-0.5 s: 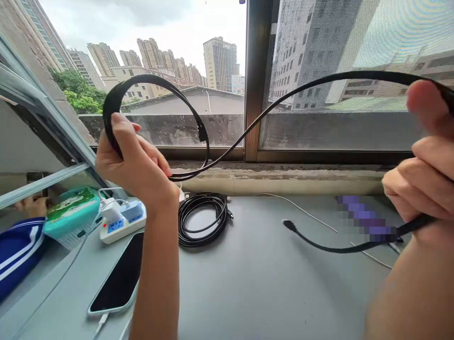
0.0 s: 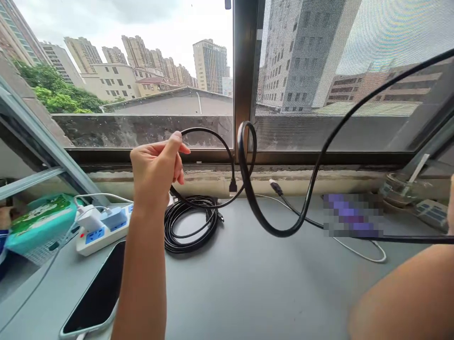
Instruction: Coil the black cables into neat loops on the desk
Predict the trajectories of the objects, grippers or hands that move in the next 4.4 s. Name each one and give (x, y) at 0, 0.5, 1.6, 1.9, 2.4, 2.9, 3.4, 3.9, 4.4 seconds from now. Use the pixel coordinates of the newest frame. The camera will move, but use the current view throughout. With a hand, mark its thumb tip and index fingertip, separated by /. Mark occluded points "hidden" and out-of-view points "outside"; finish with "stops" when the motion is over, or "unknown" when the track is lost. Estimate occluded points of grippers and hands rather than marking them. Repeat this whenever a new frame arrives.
black HDMI cable: (270, 184) (285, 167) (295, 188) (296, 194) (289, 170) (267, 198) (274, 200) (282, 226) (276, 234)
left hand: (178, 132)/(187, 154) (233, 158)/(229, 151) (262, 147)/(270, 155) (262, 153)/(267, 172) (259, 148)/(256, 144) (258, 169)/(245, 185) (264, 195)/(264, 205) (272, 226)/(275, 233) unknown

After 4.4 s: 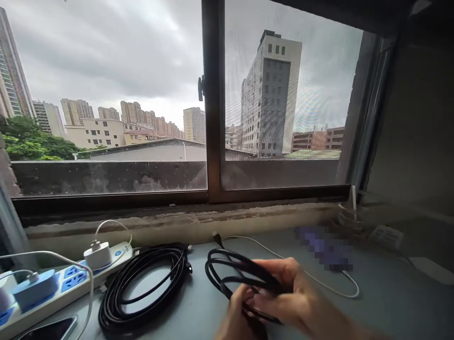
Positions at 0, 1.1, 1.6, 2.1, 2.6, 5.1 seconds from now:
black HDMI cable: (243, 278) (243, 271) (244, 267) (249, 280) (236, 280) (234, 275)
right hand: (256, 301)/(243, 271) (256, 267)/(263, 246) (259, 263)/(257, 266) (264, 253)/(267, 277) (246, 256)/(240, 246) (295, 154)/(276, 144)

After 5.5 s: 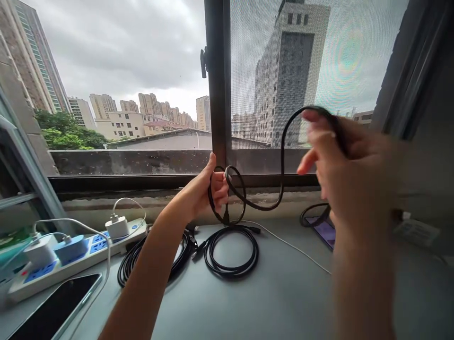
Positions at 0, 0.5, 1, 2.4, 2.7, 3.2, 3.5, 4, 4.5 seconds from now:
black HDMI cable: (262, 184) (259, 199) (274, 222) (279, 164) (244, 164) (232, 187) (232, 185) (229, 179) (238, 176)
left hand: (220, 152)/(229, 183) (220, 155)/(237, 179) (247, 161)/(251, 189) (262, 177)/(275, 183) (222, 162)/(224, 163) (238, 171)/(230, 181) (235, 162)/(208, 185) (226, 151)/(192, 185) (217, 140)/(200, 184)
right hand: (317, 123)/(301, 116) (272, 155)/(269, 153) (256, 187)/(258, 161) (278, 162)/(286, 101) (255, 164)/(257, 155) (250, 178)/(256, 160) (243, 181)/(244, 185) (243, 177)/(249, 161) (245, 164)/(244, 173)

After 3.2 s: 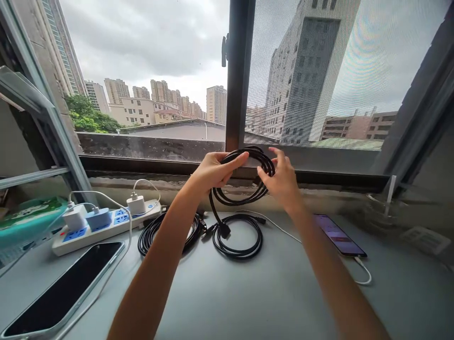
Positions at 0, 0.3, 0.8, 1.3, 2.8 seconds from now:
black HDMI cable: (243, 176) (243, 173) (243, 166) (252, 164) (249, 184)
left hand: (251, 160)/(243, 169) (250, 150)/(223, 170) (244, 139)/(210, 168) (238, 127)/(218, 168) (254, 153)/(250, 153)
right hand: (260, 168)/(267, 152) (254, 171)/(253, 175) (254, 166)/(261, 152) (260, 153)/(256, 162) (258, 158)/(254, 156)

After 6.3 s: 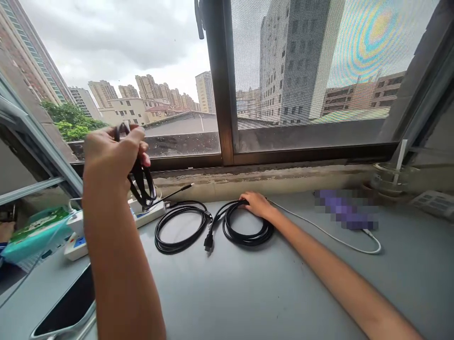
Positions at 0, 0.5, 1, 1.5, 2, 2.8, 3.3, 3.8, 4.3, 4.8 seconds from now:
black HDMI cable: (175, 194) (183, 157) (210, 134) (232, 158) (242, 119) (269, 148) (246, 167) (235, 176) (233, 181) (268, 157)
right hand: (239, 206)/(240, 202) (226, 191)/(218, 178) (215, 187)/(228, 189) (330, 73)/(309, 96) outside (384, 49)/(326, 57) (249, 137)/(238, 120) (259, 132)/(255, 133) (257, 137)/(254, 146) (265, 132)/(270, 93)

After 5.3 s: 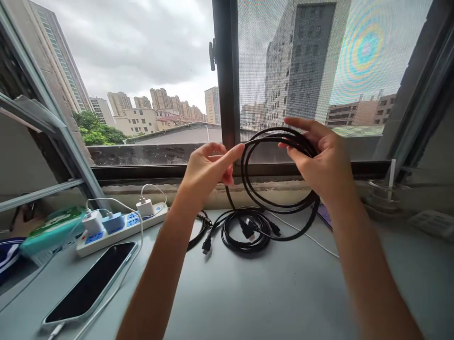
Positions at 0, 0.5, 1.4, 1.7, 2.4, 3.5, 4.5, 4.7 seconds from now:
black HDMI cable: (279, 178) (269, 165) (268, 173) (268, 151) (245, 166) (256, 176) (241, 159) (242, 159)
left hand: (246, 146)/(232, 158) (237, 144)/(226, 174) unknown
right hand: (286, 148)/(281, 123) (289, 143)/(285, 118) (263, 165)/(248, 148) (278, 148)/(282, 126) (253, 155)/(261, 137) (257, 149)/(260, 146) (251, 154)/(257, 163) (249, 158)/(258, 170)

